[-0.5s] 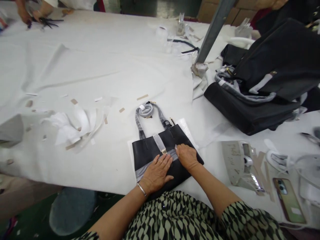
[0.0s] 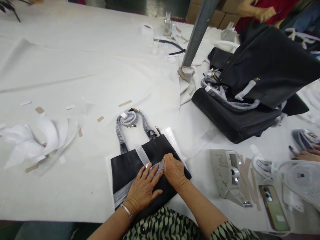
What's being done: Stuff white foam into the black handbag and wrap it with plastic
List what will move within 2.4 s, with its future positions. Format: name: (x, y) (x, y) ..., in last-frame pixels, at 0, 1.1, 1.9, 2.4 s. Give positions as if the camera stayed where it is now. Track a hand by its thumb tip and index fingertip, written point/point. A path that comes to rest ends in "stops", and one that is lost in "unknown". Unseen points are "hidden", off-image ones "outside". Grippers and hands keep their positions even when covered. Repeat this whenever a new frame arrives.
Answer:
right hand: (165, 160)/(163, 161) (173, 143)/(172, 142) (169, 145)/(169, 146) (170, 143)/(167, 147)

